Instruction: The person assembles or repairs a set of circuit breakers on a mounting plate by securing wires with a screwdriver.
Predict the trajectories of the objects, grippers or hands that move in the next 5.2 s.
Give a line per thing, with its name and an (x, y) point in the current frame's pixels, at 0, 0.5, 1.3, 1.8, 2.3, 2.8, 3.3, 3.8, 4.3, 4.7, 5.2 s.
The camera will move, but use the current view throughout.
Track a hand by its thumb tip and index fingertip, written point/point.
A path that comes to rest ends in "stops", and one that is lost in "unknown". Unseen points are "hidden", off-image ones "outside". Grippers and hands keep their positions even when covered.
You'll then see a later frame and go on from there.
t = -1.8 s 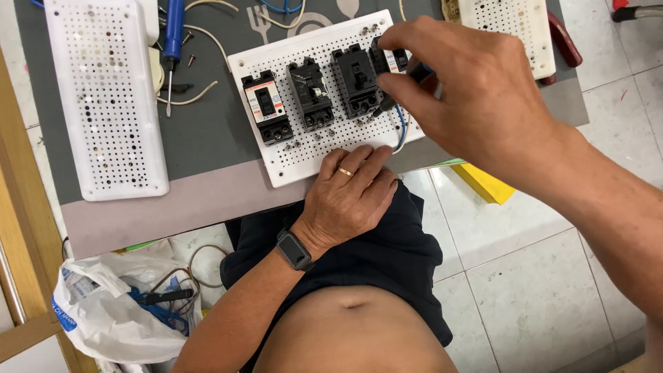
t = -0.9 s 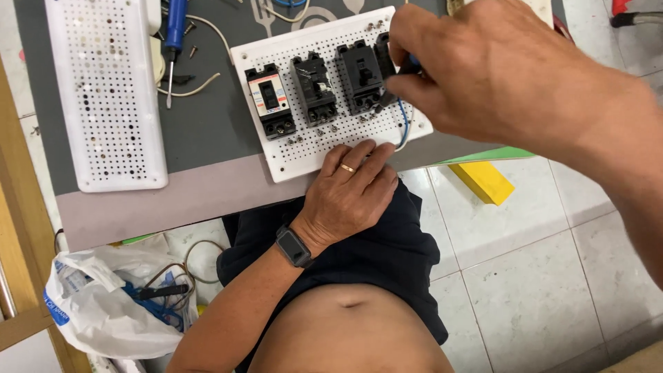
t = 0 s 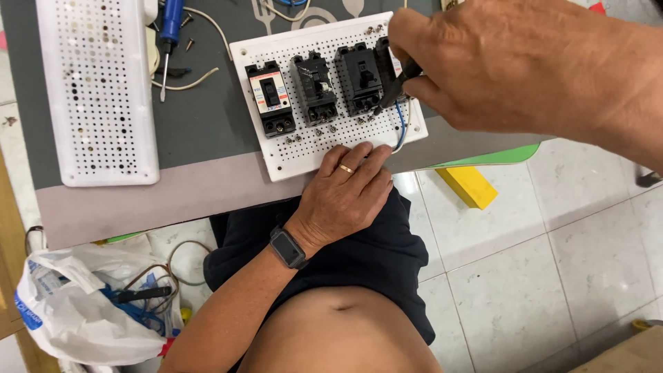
screwdriver with blue handle and black shaft: (404, 77) (404, 69) (508, 60) (469, 44) (452, 20) (461, 51) (450, 59) (432, 34) (446, 44) (438, 47) (446, 49)
left hand: (389, 172)/(380, 178) (389, 170)/(382, 174) (393, 171)/(386, 172) (397, 174)/(387, 175) (283, 112)/(260, 82) (303, 125)/(269, 71) (301, 126)/(276, 77) (299, 127)/(274, 78) (298, 127)/(272, 76) (301, 128)/(275, 82) (312, 136)/(297, 132)
right hand: (409, 71)/(436, 47) (393, 69)/(458, 48) (516, 11)/(527, 52) (432, 36)/(455, 9) outside outside/(486, 15) (403, 19)/(368, 33) (407, 35)/(419, 11) (434, 11)/(428, 13) (453, 32)/outside (443, 27)/(419, 7)

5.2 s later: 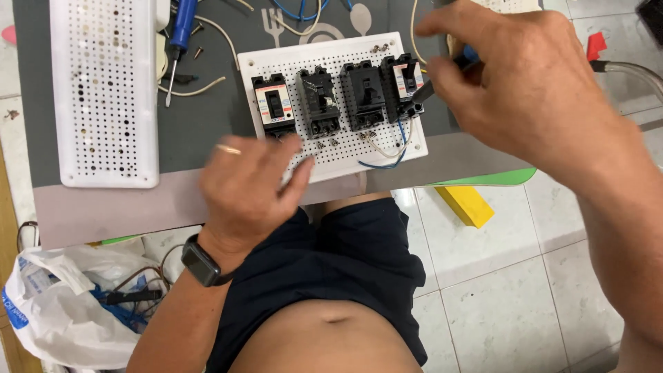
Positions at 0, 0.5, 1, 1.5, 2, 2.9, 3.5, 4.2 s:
screwdriver with blue handle and black shaft: (448, 74) (439, 77) (444, 74) (436, 76) (439, 79) (437, 85) (438, 81) (429, 85)
short blue wire: (399, 161) (399, 161) (399, 161) (399, 161) (399, 161) (392, 149) (390, 142) (387, 144)
left hand: (312, 150)/(297, 145) (351, 158)/(354, 182) (368, 149)/(358, 176) (388, 170)/(360, 173) (386, 163)/(355, 172) (377, 153)/(363, 169) (381, 148)/(365, 177) (378, 146)/(361, 179)
right hand: (445, 53)/(423, 32) (441, 67)/(412, 32) (430, 50)/(427, 43) (444, 72)/(405, 35) (416, 63)/(416, 53) (442, 80)/(398, 40) (440, 81)/(402, 36) (432, 89)/(384, 43)

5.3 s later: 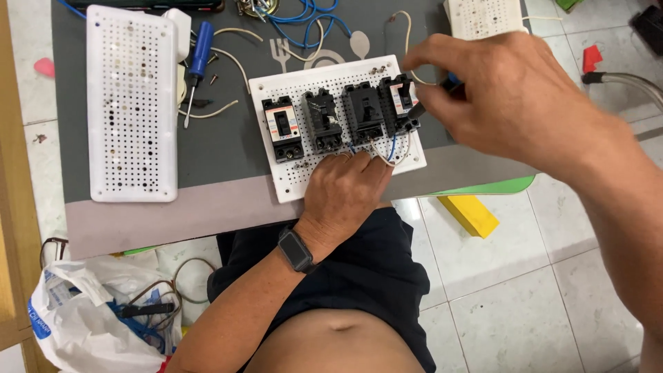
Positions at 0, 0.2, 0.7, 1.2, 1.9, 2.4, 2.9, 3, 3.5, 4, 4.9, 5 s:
left hand: (384, 159)/(368, 186) (380, 158)/(369, 186) (384, 159)/(368, 185) (388, 158)/(369, 183) (392, 160)/(375, 182) (395, 162)/(380, 180) (395, 164)/(382, 176) stops
right hand: (431, 89)/(408, 64) (442, 89)/(402, 55) (408, 79)/(408, 56) (443, 87)/(398, 49) (431, 95)/(394, 61) (439, 89)/(412, 63) (435, 103)/(390, 83) (426, 87)/(412, 66) (432, 94)/(395, 61) (417, 95)/(410, 74) (439, 102)/(397, 86) (436, 111)/(389, 99)

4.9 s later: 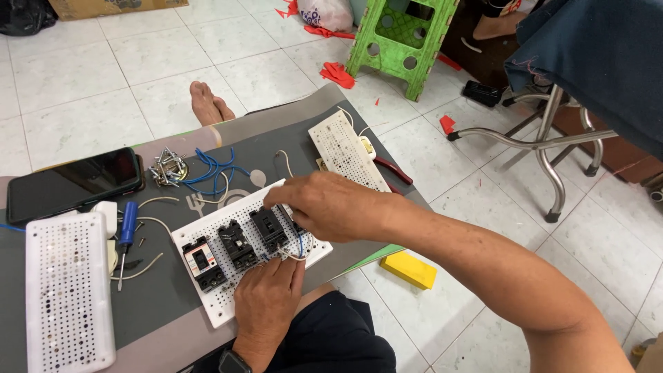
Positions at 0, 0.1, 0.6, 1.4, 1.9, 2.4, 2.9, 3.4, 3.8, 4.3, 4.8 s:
screwdriver with blue handle and black shaft: hidden hidden (284, 204) (289, 203) (292, 206) (295, 205) (289, 207) (300, 198) (300, 200) stops
right hand: (297, 210)/(267, 208) (298, 215)/(265, 218) (282, 209)/(283, 196) (291, 205)/(269, 195) (289, 206)/(269, 192) (287, 211)/(265, 194) (287, 212)/(269, 198) (285, 206)/(274, 188) (297, 207)/(269, 190) (286, 209)/(271, 196) (292, 203)/(272, 192)

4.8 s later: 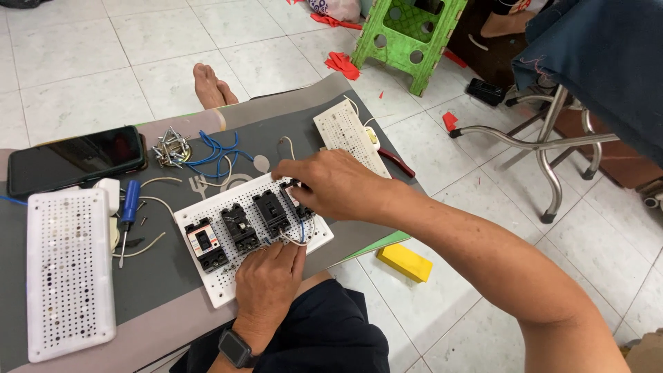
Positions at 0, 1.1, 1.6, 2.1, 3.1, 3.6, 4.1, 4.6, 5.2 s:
short blue wire: (302, 234) (305, 233) (305, 232) (305, 231) (303, 232) (301, 232) (305, 257) (225, 167) (201, 185)
left hand: (303, 244)/(295, 258) (295, 243)/(287, 265) (295, 243)/(286, 265) (296, 243)/(286, 265) (295, 244)/(289, 257) (292, 243)/(287, 261) (295, 273)/(285, 286) (219, 170)/(194, 191) (208, 249)/(185, 227)
right hand: (296, 188)/(276, 176) (299, 197)/(267, 172) (288, 197)/(265, 181) (296, 192)/(268, 171) (288, 186)/(280, 175) (287, 201)/(275, 177) (304, 187)/(275, 163) (287, 190)/(284, 163) (287, 193)/(276, 169)

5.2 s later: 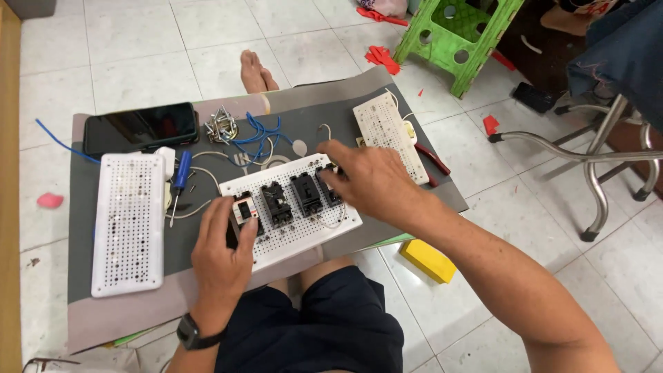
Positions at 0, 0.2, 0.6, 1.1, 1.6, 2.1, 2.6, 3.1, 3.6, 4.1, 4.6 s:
left hand: (251, 220)/(232, 199) (247, 219)/(227, 195) (246, 220)/(228, 196) (246, 220)/(229, 196) (188, 195)/(168, 179) (311, 280)/(301, 236) (247, 230)/(227, 205) (247, 227)/(229, 204) (246, 226)/(228, 205) (246, 228)/(229, 205) (271, 238)/(235, 194)
right hand: (328, 176)/(320, 153) (336, 174)/(316, 150) (330, 173)/(317, 152) (336, 171)/(323, 154) (342, 169)/(330, 150) (329, 171)/(330, 163) (332, 163)/(339, 162) (350, 172)/(326, 151) (330, 163)/(327, 160) (323, 170)/(323, 158) (340, 176)/(310, 157)

